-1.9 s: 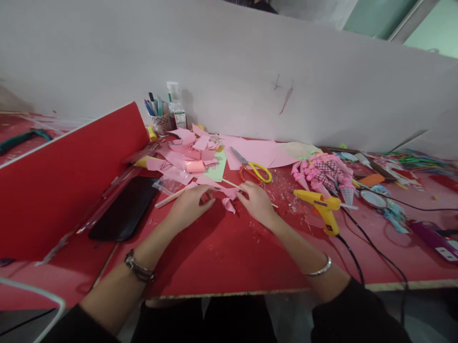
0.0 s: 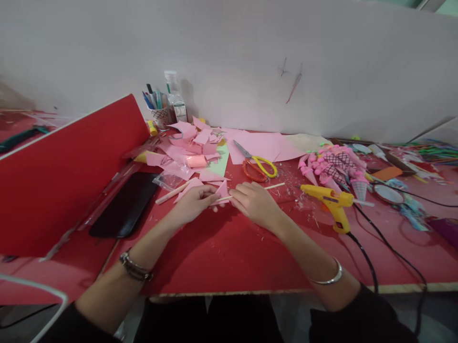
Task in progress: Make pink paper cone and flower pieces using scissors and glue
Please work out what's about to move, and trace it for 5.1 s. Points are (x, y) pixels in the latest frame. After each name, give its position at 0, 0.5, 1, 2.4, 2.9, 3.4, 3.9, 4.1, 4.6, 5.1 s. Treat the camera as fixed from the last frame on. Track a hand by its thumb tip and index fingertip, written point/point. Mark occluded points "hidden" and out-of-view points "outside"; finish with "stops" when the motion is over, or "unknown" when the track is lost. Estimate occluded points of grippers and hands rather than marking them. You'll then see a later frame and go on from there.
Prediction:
thin wooden skewer: (249, 193) (250, 199) (256, 205) (256, 201) (256, 202) (256, 203) (253, 195) (254, 192) (259, 194) (260, 194)
pink paper triangle: (223, 193) (226, 196) (230, 199) (231, 198) (233, 199) (230, 197) (230, 193) (228, 190) (228, 191) (225, 194)
left hand: (221, 196)/(221, 202) (221, 200)/(220, 209) (227, 201)/(229, 203) (221, 192)/(215, 212) (230, 207)/(218, 209) (223, 201)/(212, 216) (222, 197)/(214, 209) (222, 194)/(215, 206) (222, 197)/(222, 206) (222, 197)/(220, 214)
right hand: (230, 198)/(229, 197) (224, 207)/(231, 205) (224, 206)/(229, 210) (232, 202)/(220, 197) (229, 203)/(245, 219) (229, 206)/(226, 205) (230, 199)/(229, 185) (232, 196)/(228, 191) (232, 196)/(232, 199) (231, 201)/(228, 205)

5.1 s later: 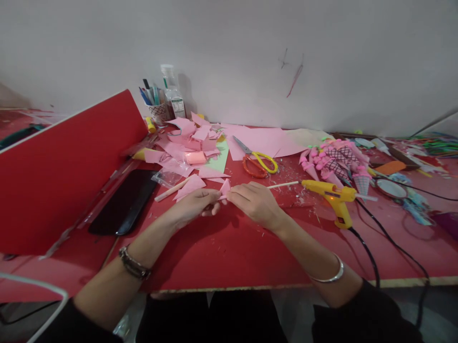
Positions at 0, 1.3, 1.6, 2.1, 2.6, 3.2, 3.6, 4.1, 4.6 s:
thin wooden skewer: (260, 190) (256, 195) (259, 199) (253, 198) (261, 198) (264, 197) (259, 194) (262, 190) (264, 185)
left hand: (222, 194)/(220, 210) (220, 191)/(217, 209) (217, 188)/(214, 204) (222, 191)/(212, 208) (217, 186)/(214, 205) (219, 187)/(213, 206) (223, 188)/(217, 205) (224, 187)/(213, 207) (225, 183)/(210, 204)

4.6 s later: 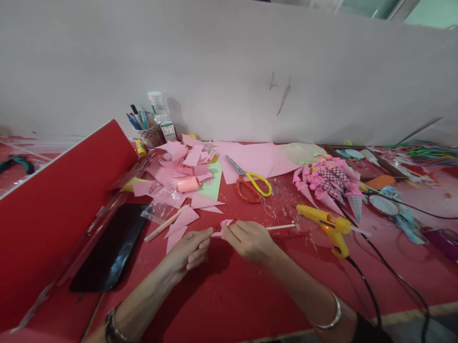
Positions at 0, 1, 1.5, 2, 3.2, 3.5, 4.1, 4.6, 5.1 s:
thin wooden skewer: (257, 230) (242, 223) (253, 219) (259, 209) stops
yellow hot glue gun: (329, 225) (329, 225) (329, 225) (329, 225) (329, 225) (329, 225) (329, 225) (329, 225) (328, 212)
pink paper triangle: (223, 229) (217, 222) (197, 217) (209, 229) (214, 253) (221, 248) (227, 245) (212, 232) (204, 227)
left hand: (217, 225)/(202, 247) (214, 224)/(212, 218) (193, 219)/(196, 213) (200, 229)/(208, 226) (217, 260)/(223, 257) (225, 256)/(227, 253) (229, 248)/(235, 241) (210, 230)/(215, 225) (203, 226)/(207, 228)
right hand: (226, 230)/(224, 230) (225, 224)/(221, 225) (235, 210)/(229, 212) (211, 236)/(209, 232) (219, 240)/(208, 241) (223, 240)/(211, 241) (238, 235)/(225, 230) (341, 252)/(356, 262) (322, 226)/(326, 231)

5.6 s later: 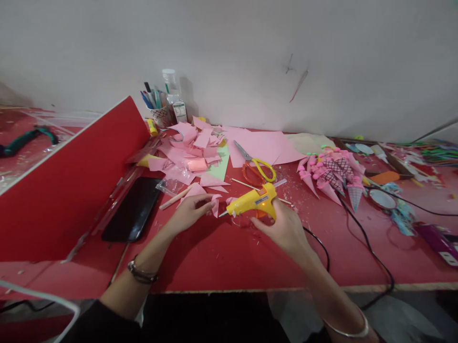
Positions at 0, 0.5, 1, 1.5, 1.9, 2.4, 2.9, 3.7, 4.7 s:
yellow hot glue gun: (256, 200) (251, 201) (252, 200) (251, 200) (251, 198) (252, 196) (252, 195) (253, 194) (311, 192)
right hand: (254, 214)/(262, 208) (255, 213)/(256, 206) (258, 213)/(257, 206) (260, 212)/(257, 207) (260, 211)/(258, 207) (261, 208)/(259, 205) (262, 207)/(259, 202) (261, 207)/(259, 201) (307, 205)/(308, 199)

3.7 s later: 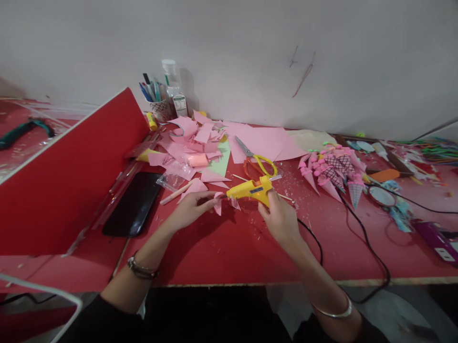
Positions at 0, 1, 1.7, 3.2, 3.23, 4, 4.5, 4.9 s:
yellow hot glue gun: (255, 190) (314, 189) (316, 191) (324, 197) (324, 197) (320, 192) (312, 189) (315, 190)
pink paper triangle: (218, 203) (218, 203) (219, 205) (220, 214) stops
left hand: (218, 201)/(223, 198) (217, 200)/(222, 201) (217, 203)/(219, 209) (221, 209)/(224, 211) (221, 210)/(224, 213) (222, 211)/(225, 210) (221, 210)/(223, 214) (220, 209)/(224, 209)
right hand: (263, 203)/(261, 197) (309, 202)/(309, 196) (323, 196)/(325, 191) (279, 210)/(276, 212) (270, 210)/(268, 212) (320, 207)/(318, 208) (309, 202)/(311, 198) (309, 203)/(314, 197)

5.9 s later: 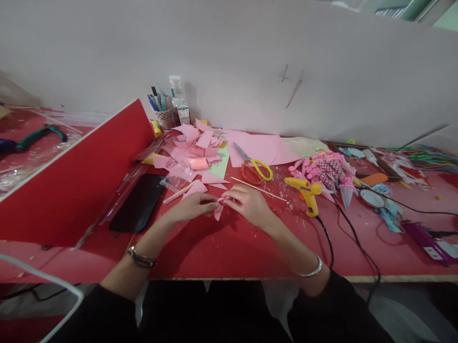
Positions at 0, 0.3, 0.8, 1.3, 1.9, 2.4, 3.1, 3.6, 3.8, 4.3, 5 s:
small curled pink paper piece: (232, 201) (232, 201) (232, 201) (232, 201) (232, 201) (231, 203) (232, 201) (229, 205) (227, 209) (226, 211) (226, 214)
left hand: (218, 206)/(217, 213) (218, 203)/(218, 210) (212, 201)/(217, 197) (216, 207)/(218, 208) (211, 205)/(213, 210) (205, 207)/(209, 210) (210, 209)/(213, 213) stops
right hand: (222, 200)/(221, 201) (221, 199)/(223, 203) (225, 198)/(224, 201) (224, 199)/(224, 201) (239, 187)/(232, 188) (231, 200)/(228, 200) (233, 203)/(233, 205) (230, 209)/(242, 212) (229, 211)/(241, 214) (229, 215)/(240, 217) (229, 219)/(238, 224)

